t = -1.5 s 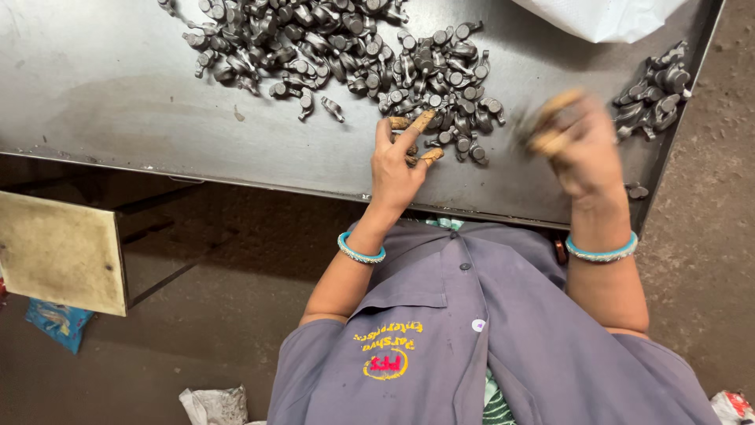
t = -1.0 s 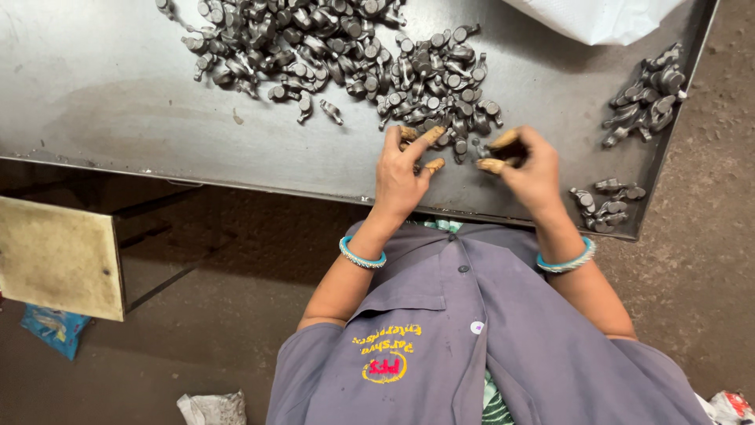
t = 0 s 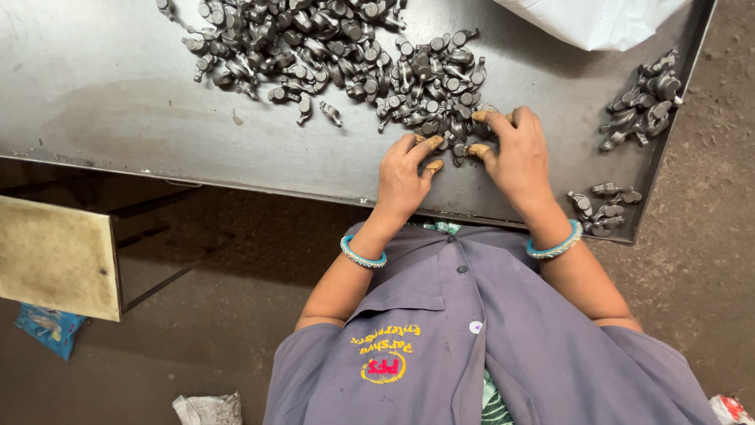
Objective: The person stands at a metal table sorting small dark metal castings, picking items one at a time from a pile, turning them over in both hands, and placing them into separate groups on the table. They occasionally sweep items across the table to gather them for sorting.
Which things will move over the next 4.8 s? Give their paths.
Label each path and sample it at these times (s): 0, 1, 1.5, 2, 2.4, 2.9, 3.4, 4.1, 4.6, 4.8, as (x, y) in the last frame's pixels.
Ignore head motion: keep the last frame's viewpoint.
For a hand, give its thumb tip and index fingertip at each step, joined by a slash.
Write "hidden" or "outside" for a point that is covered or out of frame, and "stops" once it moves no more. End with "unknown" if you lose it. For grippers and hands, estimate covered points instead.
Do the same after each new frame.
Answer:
small dark metal casting: (478, 130) (512, 161) hidden hidden hidden hidden hidden hidden hidden hidden
small dark metal casting: (487, 112) (487, 112) (493, 114) (495, 147) (483, 173) hidden hidden hidden hidden hidden
small dark metal casting: hidden hidden hidden hidden (476, 146) (477, 146) (497, 152) hidden hidden hidden
small dark metal casting: hidden hidden hidden hidden hidden hidden hidden (463, 129) (469, 143) (489, 145)
left hand: (437, 166)/(436, 141) (469, 177)/(469, 153) (458, 174)/(457, 151) (466, 164)/(475, 142) (465, 174)/(465, 159) (443, 162)/(443, 138) (462, 167)/(459, 136) (433, 157)/(439, 141) (428, 154)/(420, 128) (433, 154)/(426, 134)
right hand: (478, 149)/(483, 118) (517, 147)/(506, 143) (489, 121)/(495, 104) (513, 147)/(504, 131) (496, 169)/(497, 162) (482, 160)/(481, 131) (504, 157)/(509, 136) (502, 138)/(507, 124) (476, 155)/(473, 141) (490, 148)/(499, 134)

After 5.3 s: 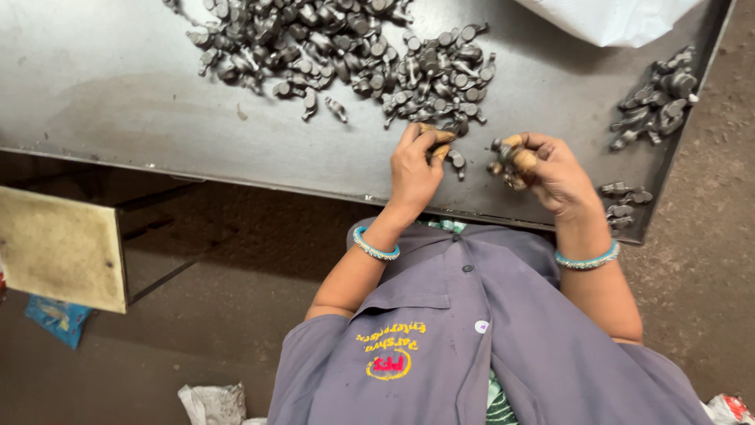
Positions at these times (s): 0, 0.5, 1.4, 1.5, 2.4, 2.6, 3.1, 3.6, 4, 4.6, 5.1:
small dark metal casting: (458, 128) (459, 124) (521, 146) (523, 149) hidden hidden hidden hidden hidden hidden hidden
small dark metal casting: hidden hidden (464, 145) (471, 145) (463, 141) (482, 134) (487, 153) hidden hidden hidden hidden
small dark metal casting: (457, 163) (457, 163) (457, 163) (457, 163) (457, 163) (457, 163) (457, 163) (457, 163) (485, 154) (505, 160) hidden
left hand: (440, 149)/(448, 134) (435, 149)/(429, 123) (467, 159)/(459, 131) (470, 159)/(463, 132) (441, 155)/(437, 123) (471, 165)/(458, 133) (469, 146)/(466, 136) (419, 136)/(399, 102) (425, 142)/(405, 96) (423, 147)/(405, 97) (419, 149)/(407, 102)
right hand: (512, 154)/(500, 145) (461, 146)/(464, 109) (532, 147)/(519, 135) (537, 152)/(523, 141) (467, 146)/(469, 135) (497, 135)/(506, 117) (505, 137)/(494, 134) (517, 130)/(532, 97) (486, 161)/(500, 146) (514, 154)/(499, 148) (467, 123)/(454, 106)

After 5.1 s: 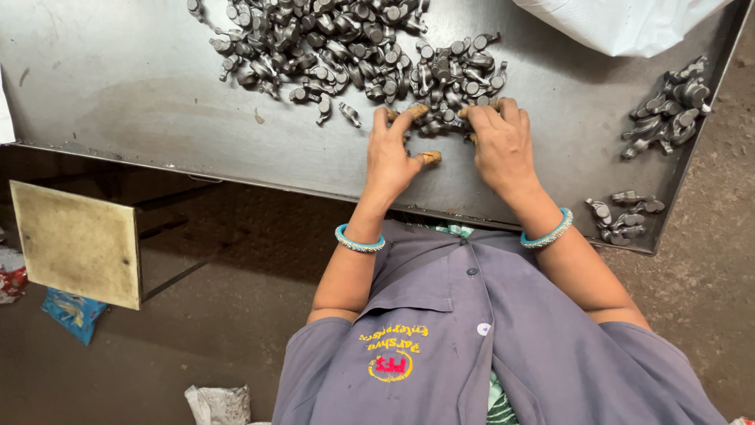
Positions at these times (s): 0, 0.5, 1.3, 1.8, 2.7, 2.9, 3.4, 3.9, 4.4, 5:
small dark metal casting: (477, 120) (508, 151) hidden hidden hidden hidden hidden hidden hidden hidden
small dark metal casting: hidden hidden hidden hidden (463, 123) (469, 127) (495, 147) (490, 156) hidden hidden
small dark metal casting: hidden hidden hidden hidden hidden hidden hidden (476, 137) (480, 134) (490, 148)
left hand: (430, 156)/(418, 110) (467, 174)/(459, 128) (467, 177)/(465, 155) (455, 164)/(453, 136) (443, 166)/(419, 111) (444, 169)/(425, 116) (470, 165)/(468, 126) (474, 164)/(477, 148) (450, 152)/(442, 130) (472, 161)/(475, 139)
right hand: (477, 131)/(465, 114) (526, 152)/(530, 136) (515, 153)/(516, 144) (492, 144)/(497, 132) (479, 129)/(495, 100) (471, 134)/(475, 118) (520, 145)/(523, 133) (507, 149)/(509, 146) (469, 139)/(493, 121) (509, 144)/(508, 126)

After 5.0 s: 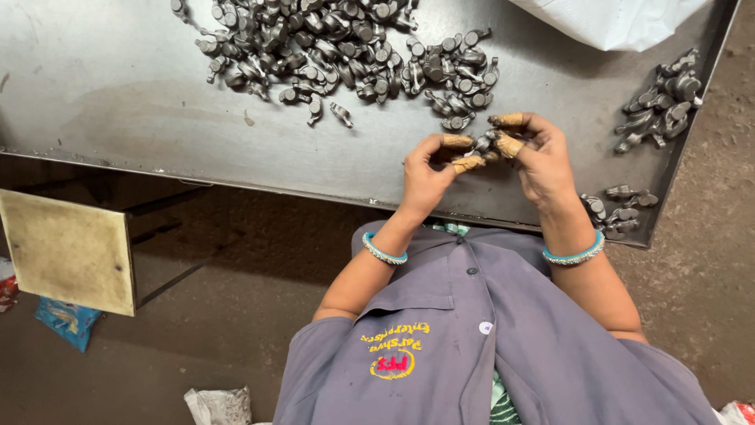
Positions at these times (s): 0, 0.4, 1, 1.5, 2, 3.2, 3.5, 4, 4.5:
small dark metal casting: (484, 144) (476, 157) hidden hidden hidden hidden hidden hidden hidden
small dark metal casting: hidden hidden (475, 162) (519, 155) hidden hidden hidden hidden hidden
small dark metal casting: hidden hidden hidden hidden (457, 144) (456, 142) (468, 149) (476, 153) hidden
left hand: (466, 158)/(469, 136) (466, 150)/(463, 140) (447, 138)/(440, 95) (453, 144)/(445, 106) (469, 156)/(455, 131) (451, 142)/(442, 139) (456, 143)/(453, 134) (465, 137)/(463, 141) (425, 101)/(413, 39)
right hand: (503, 140)/(502, 121) (490, 158)/(484, 149) (474, 178)/(483, 147) (535, 148)/(520, 139) (544, 134)/(547, 106) (525, 140)/(520, 135) (504, 134)/(506, 108) (494, 140)/(490, 142) (457, 124)/(459, 94)

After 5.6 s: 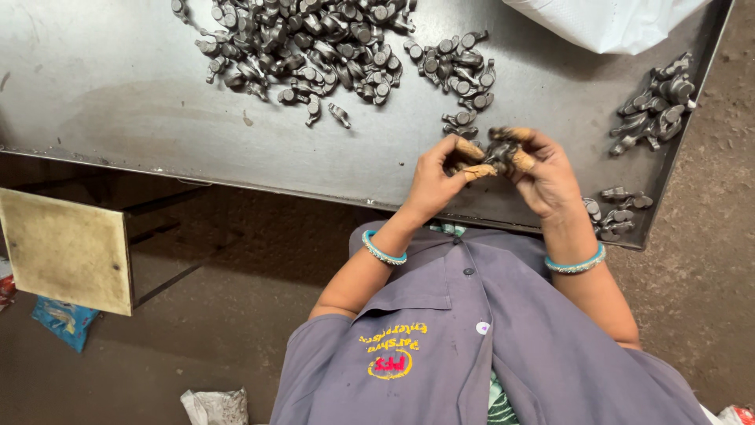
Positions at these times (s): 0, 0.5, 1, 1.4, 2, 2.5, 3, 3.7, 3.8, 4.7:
small dark metal casting: hidden (483, 154) (482, 164) (507, 168) hidden hidden hidden hidden hidden hidden
small dark metal casting: hidden (467, 147) (467, 147) (467, 147) (480, 170) (491, 170) hidden hidden hidden hidden
small dark metal casting: hidden hidden hidden hidden hidden hidden hidden (446, 153) (447, 155) (497, 164)
left hand: (486, 168)/(478, 154) (452, 157)/(441, 144) (454, 162)/(443, 134) (453, 161)/(442, 133) (432, 153)/(433, 129) (454, 138)/(445, 121) (443, 131)/(434, 113) (425, 132)/(416, 118) (434, 141)/(420, 120) (449, 167)/(430, 135)
right hand: (518, 154)/(509, 136) (515, 143)/(520, 130) (495, 171)/(499, 159) (511, 161)/(515, 150) (485, 175)/(484, 156) (505, 170)/(497, 158) (485, 119)/(478, 91) (464, 166)/(449, 134) (462, 169)/(451, 142) (509, 159)/(495, 152)

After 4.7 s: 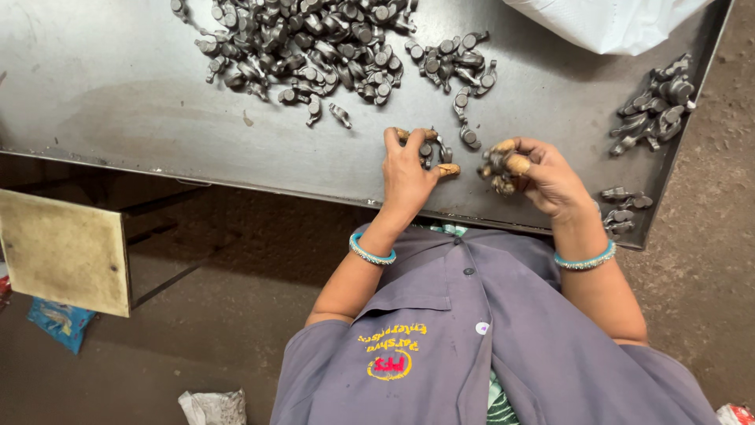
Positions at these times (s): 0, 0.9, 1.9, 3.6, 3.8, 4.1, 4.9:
pile of dark metal castings: (307, 47) (307, 47) (320, 42) hidden (351, 27) (369, 68) (379, 100)
small dark metal casting: (470, 137) (500, 137) hidden hidden hidden hidden hidden
left hand: (449, 167)/(431, 135) (441, 162)/(432, 131) (296, 86)/(202, 11) unknown
right hand: (509, 159)/(495, 152) (514, 137)/(504, 124) (486, 171)/(473, 112) (480, 183)/(469, 125) (477, 179)/(467, 120) (480, 173)/(468, 118) (442, 184)/(435, 167)

